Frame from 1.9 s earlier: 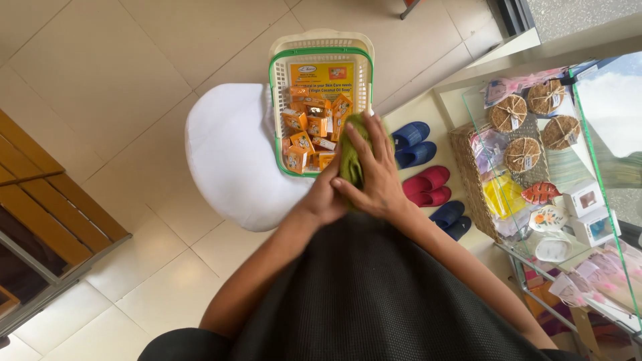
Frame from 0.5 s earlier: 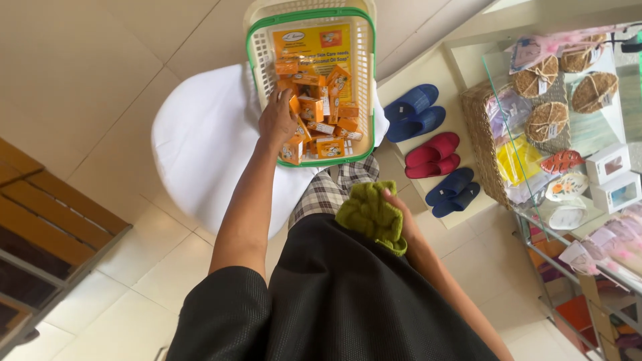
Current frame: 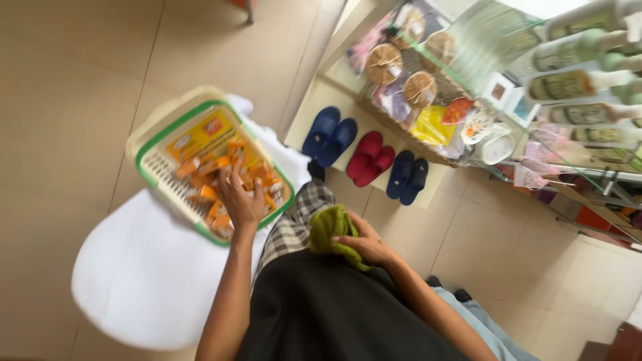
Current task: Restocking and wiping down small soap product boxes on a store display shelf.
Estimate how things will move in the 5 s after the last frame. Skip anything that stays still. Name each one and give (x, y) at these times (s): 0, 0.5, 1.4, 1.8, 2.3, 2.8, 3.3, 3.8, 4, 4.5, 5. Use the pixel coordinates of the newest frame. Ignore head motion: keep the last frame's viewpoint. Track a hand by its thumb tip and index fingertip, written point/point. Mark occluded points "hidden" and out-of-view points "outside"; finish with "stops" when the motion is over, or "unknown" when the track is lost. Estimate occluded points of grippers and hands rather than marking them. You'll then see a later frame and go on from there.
green cleaning cloth: (333, 235) (464, 67) (486, 47) (465, 46) (489, 59) (501, 77) (477, 73) (472, 88) (496, 56) (497, 50) (511, 36)
left hand: (260, 180)/(237, 163) (416, 64)/(413, 51) (422, 90)/(419, 87) (430, 89)/(428, 94) (435, 88)/(433, 95) (438, 86)/(441, 85) (434, 84)/(435, 93) (436, 85)/(437, 92) (434, 87)/(436, 94) (443, 85)/(441, 94) (444, 85)/(442, 95)
right hand: (334, 240)/(332, 215) (425, 76)/(464, 41) (453, 24)/outside outside (476, 10)/outside (466, 77)/(501, 38) (450, 68)/(491, 32) (450, 76)/(484, 44) (480, 38)/(519, 22) (477, 30)/(522, 11) (488, 13)/outside

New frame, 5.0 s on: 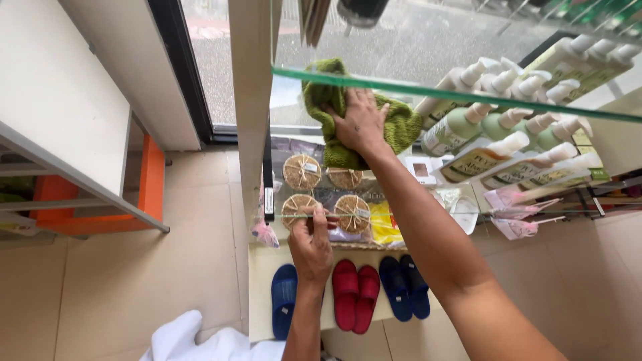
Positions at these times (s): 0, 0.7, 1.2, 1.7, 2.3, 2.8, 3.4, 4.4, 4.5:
green cleaning cloth: (356, 115) (366, 120) (366, 154) (323, 302) outside outside outside outside outside
left hand: (319, 208)/(328, 214) (316, 207)/(325, 214) (317, 203)/(326, 208) (331, 322)/(323, 303) outside outside outside outside outside
right hand: (319, 113)/(342, 81) (339, 108)/(366, 79) (346, 152)/(360, 113) (307, 332)/(294, 286) outside outside outside outside outside

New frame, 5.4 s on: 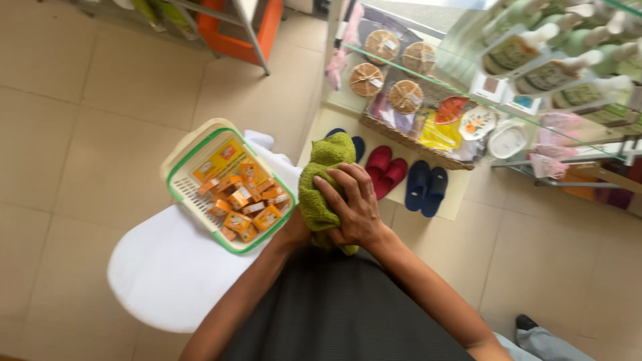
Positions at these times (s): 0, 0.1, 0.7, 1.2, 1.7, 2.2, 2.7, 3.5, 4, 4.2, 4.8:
green cleaning cloth: (325, 189) (342, 190) (459, 173) (462, 167) (421, 153) (391, 162) (396, 159) (415, 166) (437, 196) (437, 191) (437, 166)
small orange soap box: hidden hidden (398, 184) (400, 162) (402, 138) (384, 133) (371, 140) (405, 71) (420, 21) (428, 13) outside
left hand: (329, 200)/(334, 182) (334, 195)/(343, 183) (395, 169)/(414, 167) (434, 163)/(435, 153) (406, 134)/(419, 146) (394, 140)/(388, 137) (374, 123)/(378, 134) (410, 78)/(393, 45) (428, 27)/outside (434, 46)/(426, 14) (443, 39)/(442, 1)
right hand: (318, 217)/(317, 177) (335, 216)/(334, 182) (506, 141)/(479, 134) (462, 178)/(464, 145) (433, 135)/(438, 115) (403, 139)/(403, 129) (379, 168)/(406, 117) (423, 154)/(428, 145) (449, 184)/(452, 177) (448, 179)/(449, 172) (445, 153)/(450, 145)

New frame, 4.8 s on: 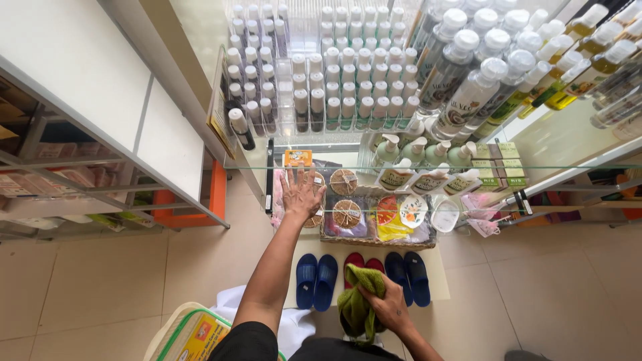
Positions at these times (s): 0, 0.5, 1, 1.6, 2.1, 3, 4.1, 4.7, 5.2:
green cleaning cloth: (360, 299) (333, 254) (335, 269) outside outside (181, 349) (272, 320) (252, 335) (261, 334)
small orange soap box: (298, 158) (299, 152) (297, 146) (295, 140) stops
small orange soap box: hidden hidden hidden hidden hidden hidden (249, 325) (242, 323) (235, 321)
left hand: (325, 187)/(313, 164) (322, 168)/(312, 145) (320, 179)/(308, 154) outside outside (231, 358)/(216, 328) (227, 318)/(244, 303) (210, 332)/(242, 307) (221, 332)/(253, 303)
right hand: (361, 285)/(363, 274) (335, 245)/(334, 231) (339, 262)/(338, 249) outside outside outside/(166, 360) outside/(269, 314) outside/(247, 344) outside/(258, 346)

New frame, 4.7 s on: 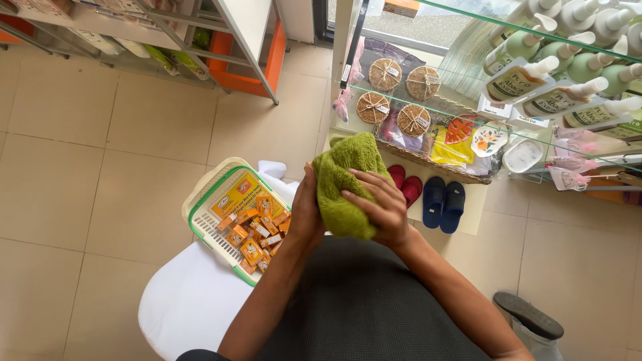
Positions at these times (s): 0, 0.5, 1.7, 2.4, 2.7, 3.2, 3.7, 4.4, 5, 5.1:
green cleaning cloth: (348, 183) (361, 184) (436, 154) (444, 144) (456, 124) (462, 95) (459, 97) stops
small orange soap box: (335, 172) (333, 165) (429, 88) (443, 73) (445, 66) (451, 35) (452, 26) (453, 29) hidden hidden
left hand: (306, 167)/(336, 157) (320, 169)/(352, 156) (427, 85)/(416, 74) (430, 92)/(435, 70) (425, 100)/(458, 78) (440, 77)/(464, 46) (442, 51)/(466, 25) (433, 46)/(463, 24) (439, 27)/outside (433, 28)/outside
right hand: (346, 211)/(345, 189) (354, 216)/(363, 192) (432, 155)/(437, 139) (442, 145)/(452, 130) (451, 123)/(461, 106) (458, 84)/(469, 67) (455, 87)/(466, 75) stops

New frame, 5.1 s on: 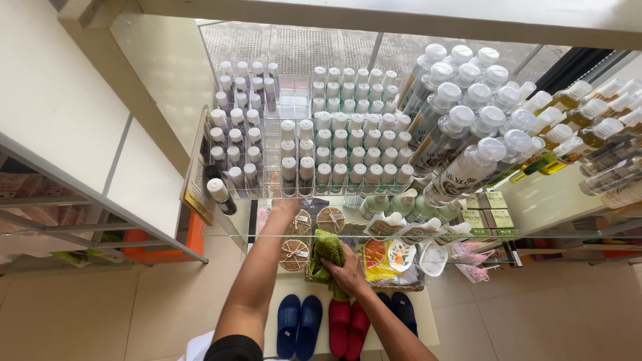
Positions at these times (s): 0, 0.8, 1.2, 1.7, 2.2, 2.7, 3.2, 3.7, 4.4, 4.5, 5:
green cleaning cloth: (326, 260) (324, 258) (321, 255) (284, 303) outside outside outside outside outside outside outside
left hand: (299, 191)/(303, 169) (300, 167)/(287, 151) (304, 171)/(294, 157) (278, 317)/(270, 298) outside outside outside outside outside outside outside
right hand: (323, 259)/(328, 241) (320, 260)/(331, 238) (319, 259)/(332, 237) (286, 305)/(281, 282) outside outside outside outside outside outside (360, 356)/(334, 333)

